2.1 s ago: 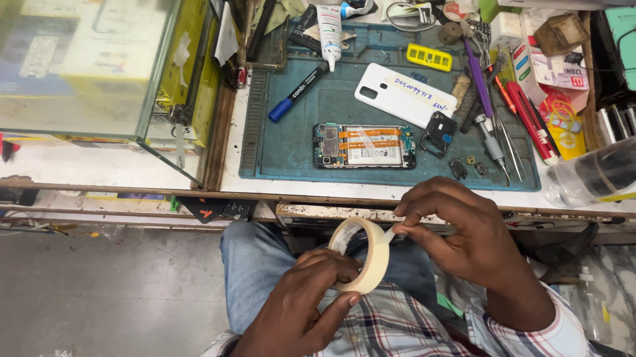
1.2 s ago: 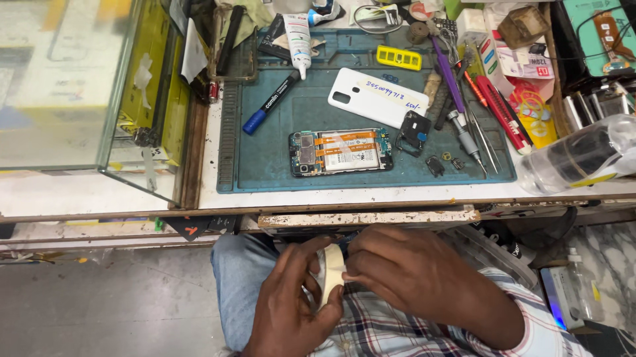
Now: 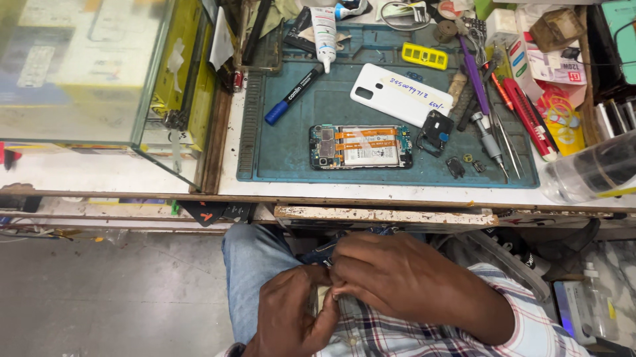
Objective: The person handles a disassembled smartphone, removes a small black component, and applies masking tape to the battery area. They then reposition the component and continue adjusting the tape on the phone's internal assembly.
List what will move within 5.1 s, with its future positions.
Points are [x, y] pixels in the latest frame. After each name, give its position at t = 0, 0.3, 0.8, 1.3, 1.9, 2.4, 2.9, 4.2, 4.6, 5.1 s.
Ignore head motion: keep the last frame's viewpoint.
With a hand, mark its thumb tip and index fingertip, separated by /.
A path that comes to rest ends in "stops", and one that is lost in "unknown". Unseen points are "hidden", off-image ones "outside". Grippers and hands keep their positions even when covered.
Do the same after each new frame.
roll of masking tape: [324, 299] [315, 314] [294, 312] [299, 309] [301, 309] [306, 311] [311, 308] [311, 300] stops
left hand: [333, 293]/[324, 280] [316, 285]/[309, 279] [279, 280]/[279, 283] [284, 280]/[281, 282] [290, 283]/[288, 283] [296, 297]/[293, 289] [305, 311]/[301, 301] [314, 298]/[305, 287] [314, 298]/[307, 288] [315, 304]/[313, 291]
right hand: [338, 297]/[347, 278] [307, 264]/[313, 247] [172, 139]/[181, 116] [205, 117]/[214, 113] [342, 271]/[333, 252] [326, 287]/[323, 284] [330, 294]/[320, 290] [337, 286]/[325, 276] [338, 290]/[332, 285] [342, 295]/[340, 286]

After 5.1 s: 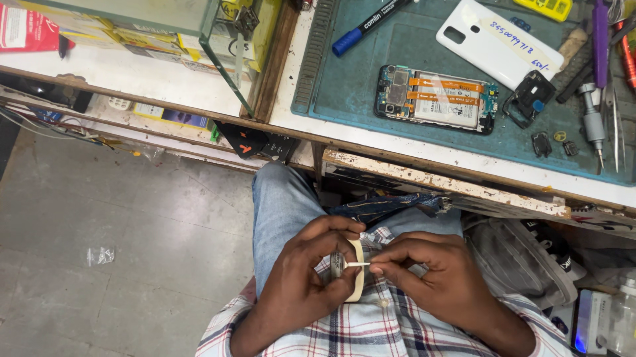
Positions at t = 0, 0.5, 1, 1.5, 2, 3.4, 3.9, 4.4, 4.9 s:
roll of masking tape: [348, 270] [358, 273] [359, 272] [361, 273] [362, 275] [356, 267] [357, 272] [360, 272] [356, 268]
small scrap of masking tape: [357, 265] [372, 272] [372, 270] [371, 274] [374, 273] hidden hidden [525, 191] [525, 188]
left hand: [348, 274]/[349, 260] [361, 285]/[359, 271] [362, 283]/[358, 268] [366, 285]/[362, 270] [365, 284]/[361, 271] [368, 283]/[357, 260] [367, 298]/[356, 264] [371, 288]/[359, 265] [349, 274]/[354, 256]
right hand: [378, 270]/[376, 260] [407, 275]/[405, 265] [398, 279]/[399, 272] [386, 281]/[387, 272] [408, 268]/[408, 260] [392, 290]/[378, 276] [491, 209]/[498, 204] [527, 193]/[541, 192] [521, 192]/[533, 191]

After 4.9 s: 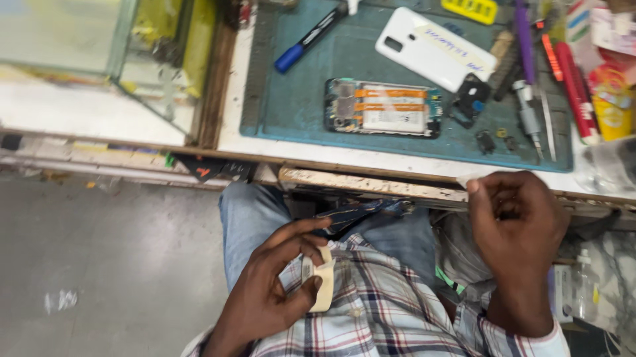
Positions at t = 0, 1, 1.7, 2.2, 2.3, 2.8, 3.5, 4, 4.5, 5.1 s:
roll of masking tape: [318, 279] [333, 265] [311, 233] [332, 175] [335, 169] [344, 172] [333, 238] [335, 235] [347, 269] [331, 236]
long strip of masking tape: hidden hidden [357, 202] [343, 102] [343, 100] [342, 104] [371, 196] [388, 220] [373, 251] [373, 245]
left hand: [312, 285]/[314, 267] [344, 309]/[325, 271] [329, 239]/[315, 237] [321, 162]/[315, 119] [323, 152]/[322, 116] [336, 166]/[335, 126] [338, 230]/[341, 192] [349, 233]/[350, 208] [346, 260]/[350, 250] [332, 254]/[327, 253]
right hand: [462, 185]/[473, 183] [348, 234]/[356, 228] [390, 183]/[393, 176] [350, 74]/[358, 77] [346, 73]/[354, 75] [342, 83]/[352, 82] [398, 162]/[413, 153] [423, 214]/[430, 208] [401, 239]/[407, 233] [404, 243]/[412, 235]

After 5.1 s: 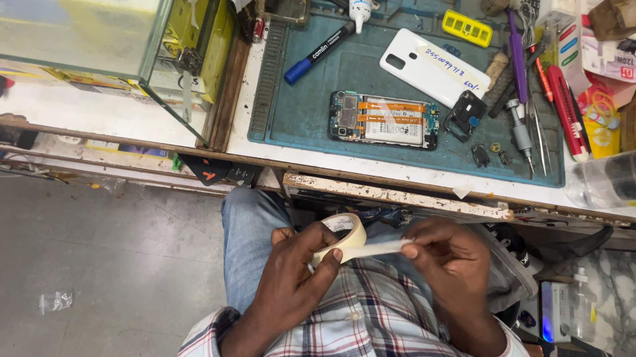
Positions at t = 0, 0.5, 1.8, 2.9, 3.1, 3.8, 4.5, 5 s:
roll of masking tape: [338, 238] [330, 236] [327, 250] [251, 158] outside outside stops
long strip of masking tape: [378, 249] [368, 251] [366, 275] [422, 224] [426, 212] [379, 120] [367, 110] [369, 109]
left hand: [338, 255]/[333, 254] [330, 252]/[323, 256] [333, 253]/[315, 259] [262, 202]/[251, 187] [122, 102]/[116, 81] [355, 120]/[341, 115] [348, 120]/[335, 113] [358, 129]/[356, 107]
right hand: [407, 249]/[415, 241] [400, 252]/[408, 245] [380, 280]/[394, 281] [432, 229]/[446, 222] [434, 216]/[453, 212] [394, 114]/[404, 102] [371, 101]/[385, 92] [366, 99]/[382, 91]

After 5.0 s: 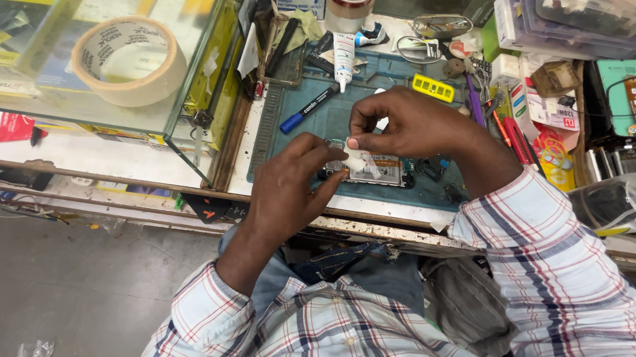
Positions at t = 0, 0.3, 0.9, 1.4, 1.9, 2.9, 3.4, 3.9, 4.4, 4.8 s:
long strip of masking tape: [353, 158] [353, 157] [341, 145] [344, 157] [345, 160] stops
left hand: [344, 174]/[342, 157] [344, 177]/[339, 166] [328, 173]/[322, 167] [327, 183]/[332, 174] [330, 187]/[335, 178] [331, 185]/[330, 185] [333, 186]/[332, 182] [334, 187]/[333, 182] [329, 189]/[328, 186] [334, 187]/[333, 183]
right hand: [351, 150]/[364, 143] [352, 148]/[365, 144] [346, 130]/[356, 127] [344, 141]/[352, 135] [347, 145]/[354, 142] stops

